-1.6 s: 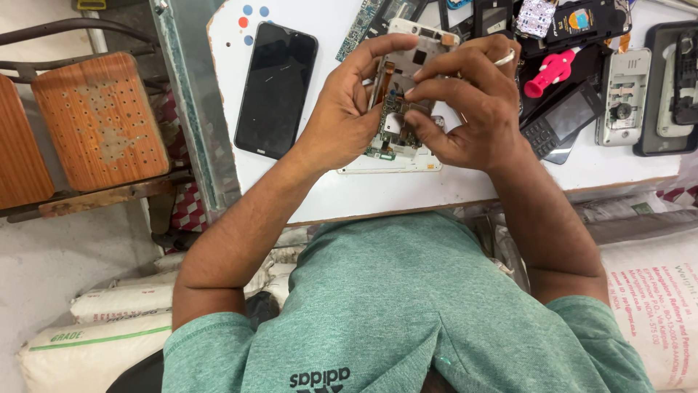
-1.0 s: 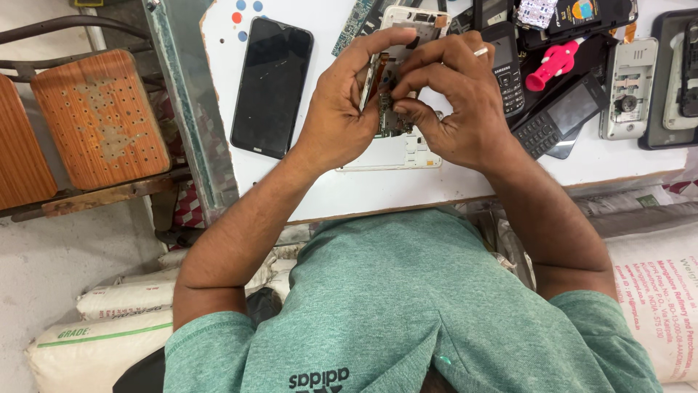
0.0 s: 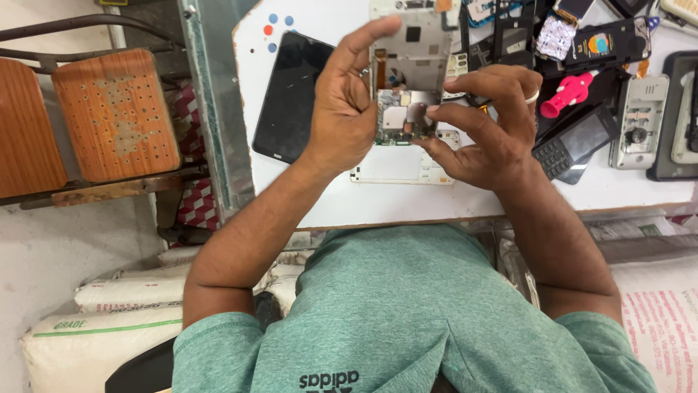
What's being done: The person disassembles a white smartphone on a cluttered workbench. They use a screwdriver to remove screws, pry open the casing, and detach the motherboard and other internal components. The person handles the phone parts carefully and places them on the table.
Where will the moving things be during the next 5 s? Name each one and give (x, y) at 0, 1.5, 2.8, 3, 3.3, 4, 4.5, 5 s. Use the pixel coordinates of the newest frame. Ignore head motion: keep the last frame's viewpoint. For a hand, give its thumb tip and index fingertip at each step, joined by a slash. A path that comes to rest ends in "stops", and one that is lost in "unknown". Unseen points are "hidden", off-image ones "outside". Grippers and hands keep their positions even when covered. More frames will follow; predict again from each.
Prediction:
white smartphone chassis: (411, 63) (436, 140) (424, 149) stops
green phone motherboard: (405, 117) (512, 33) (471, 74) (466, 72) (466, 69) (457, 74) (453, 75) (452, 78)
left hand: (394, 98)/(387, 35) (438, 123)/(460, 70) (433, 87)/(428, 82) (428, 81)/(426, 79) (411, 66)/(425, 77) (422, 85)/(414, 79) (419, 80)/(412, 78) (419, 77)/(411, 79)
right hand: (414, 136)/(433, 113) (540, 45)/(538, 26) (495, 76)/(490, 61) (484, 82)/(489, 53) (481, 78)/(492, 46) (463, 100)/(482, 55) (446, 103)/(472, 56) (447, 102)/(474, 57)

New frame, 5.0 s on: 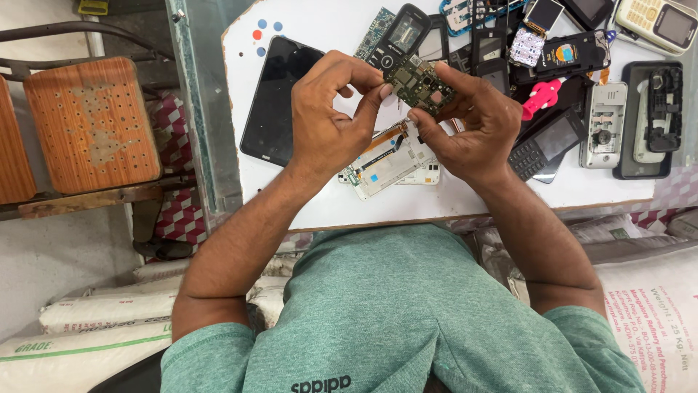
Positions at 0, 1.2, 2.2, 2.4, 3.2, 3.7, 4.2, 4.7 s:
green phone motherboard: (420, 85) (445, 70) (417, 96) (417, 97) (414, 102) (410, 100) (418, 104) (419, 106)
left hand: (388, 85)/(380, 86) (349, 112)/(339, 99) (406, 117)/(412, 94) (404, 117)/(411, 93) (397, 114)/(406, 93) (404, 118)/(412, 94) (405, 121)/(416, 94) (401, 112)/(402, 91)
right hand: (416, 109)/(440, 66) (439, 97)/(467, 48) (431, 93)/(439, 89) (429, 96)/(440, 89) (429, 102)/(440, 97) (420, 97)/(429, 90) (430, 100)/(440, 73) (438, 101)/(428, 83)

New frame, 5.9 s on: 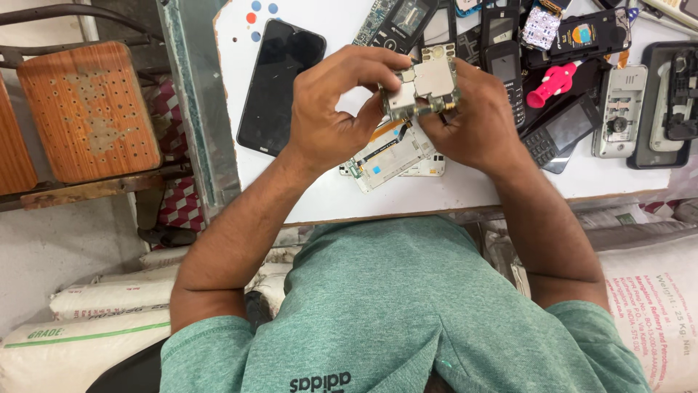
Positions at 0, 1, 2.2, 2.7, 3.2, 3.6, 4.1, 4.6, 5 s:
green phone motherboard: (421, 88) (420, 80) (417, 97) (417, 99) (413, 102) (419, 111) (407, 106) (393, 65) (411, 78)
thin metal shield cover: (433, 77) (427, 65) hidden hidden hidden hidden hidden hidden hidden
left hand: (391, 89)/(393, 81) (395, 91)/(391, 86) (417, 115)/(422, 78) (419, 111)/(426, 77) (414, 111)/(424, 84) (413, 110)/(424, 87) (391, 97)/(404, 80) (369, 59)/(377, 44) (385, 72)/(394, 50)
right hand: (422, 106)/(419, 90) (432, 111)/(458, 61) (435, 82)/(434, 75) (429, 84)/(427, 79) (429, 93)/(423, 84) (434, 88)/(432, 85) (465, 79)/(464, 84) (410, 136)/(410, 130) (439, 84)/(448, 65)

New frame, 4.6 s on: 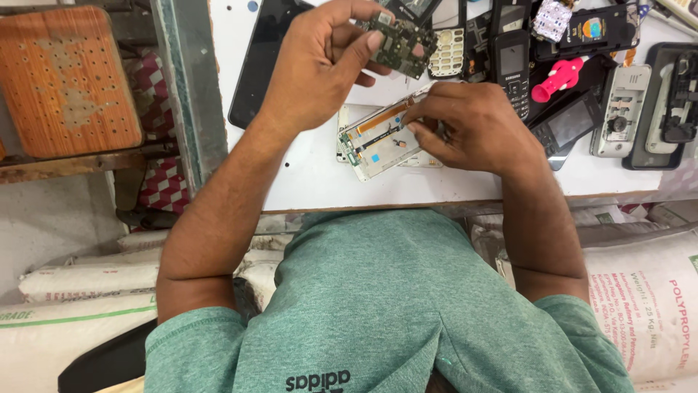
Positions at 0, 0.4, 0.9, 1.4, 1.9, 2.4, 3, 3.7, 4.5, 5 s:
green phone motherboard: (401, 45) (419, 60) (424, 57) (426, 49) (428, 56) (412, 59) (426, 82) (434, 51) (430, 60) (435, 43)
thin metal shield cover: hidden hidden hidden hidden hidden hidden hidden (450, 48) (445, 62) (452, 56)
left hand: (376, 37)/(385, 21) (393, 52)/(403, 28) (390, 62)/(414, 17) (391, 62)/(415, 17) (387, 74)/(419, 20) (365, 79)/(400, 23) (405, 115)/(417, 45) (401, 52)/(413, 71) (394, 51)/(406, 78) (435, 117)/outside
right hand: (413, 123)/(413, 117) (448, 68)/(459, 48) (456, 62)/(464, 31) (438, 85)/(457, 19) (438, 91)/(461, 20) (423, 96)/(444, 28) (438, 113)/(453, 50) (439, 86)/(472, 17) (457, 75)/(462, 44) (463, 75)/(467, 55)

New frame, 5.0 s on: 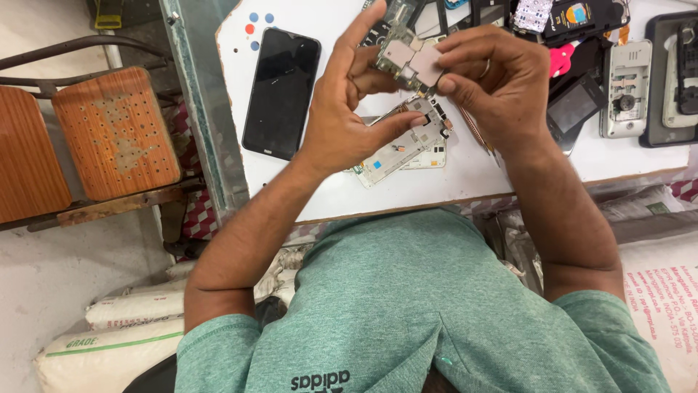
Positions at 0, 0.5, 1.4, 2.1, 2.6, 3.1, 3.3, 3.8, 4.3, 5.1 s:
green phone motherboard: (410, 57) (401, 74) (405, 78) (408, 78) (404, 75) (391, 72) (395, 75) (404, 83) (412, 91) (413, 93)
thin metal shield cover: (428, 66) (415, 79) (415, 78) (420, 80) (417, 79) (401, 80) (404, 84) (413, 90) (425, 92) (421, 104)
left hand: (420, 122)/(375, 20) (424, 122)/(389, 28) (425, 123)/(401, 41) (422, 117)/(403, 42) (421, 115)/(396, 42) (394, 102)/(391, 41) (398, 106)/(396, 44) (403, 114)/(404, 53) (404, 129)/(415, 48) (401, 132)/(420, 51)
right hand: (443, 80)/(446, 61) (420, 84)/(424, 77) (417, 101)/(425, 91) (419, 97)/(434, 88) (430, 90)/(432, 89) (420, 87)/(422, 79) (420, 91)/(422, 83) (436, 96)/(432, 92) (438, 93)/(446, 87) (435, 117)/(437, 105)

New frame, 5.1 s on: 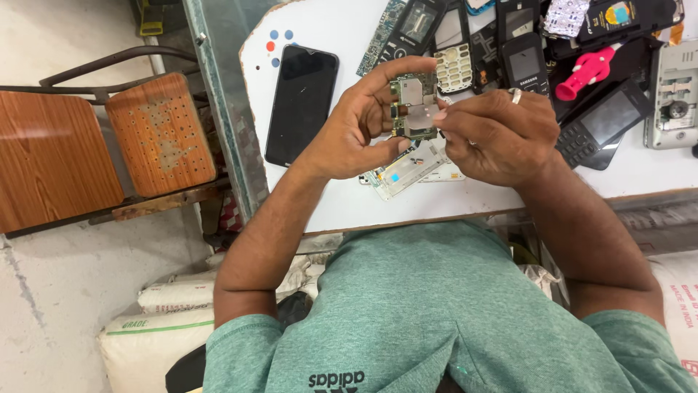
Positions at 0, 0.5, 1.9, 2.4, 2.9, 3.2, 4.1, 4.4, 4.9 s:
green phone motherboard: (416, 106) (420, 108) (432, 120) (413, 109) (426, 88) (427, 88) (431, 90) stops
thin metal shield cover: (423, 117) (431, 118) (467, 64) (454, 91) (477, 80) stops
left hand: (405, 144)/(421, 66) (418, 153)/(422, 68) (413, 135)/(410, 58) (395, 102)/(391, 55) (407, 127)/(399, 58) (405, 126)/(401, 64) (413, 128)/(408, 69) stops
right hand: (438, 130)/(440, 118) (441, 113)/(443, 105) (461, 71)/(472, 54) (446, 92)/(455, 83) (466, 78)/(482, 72) stops

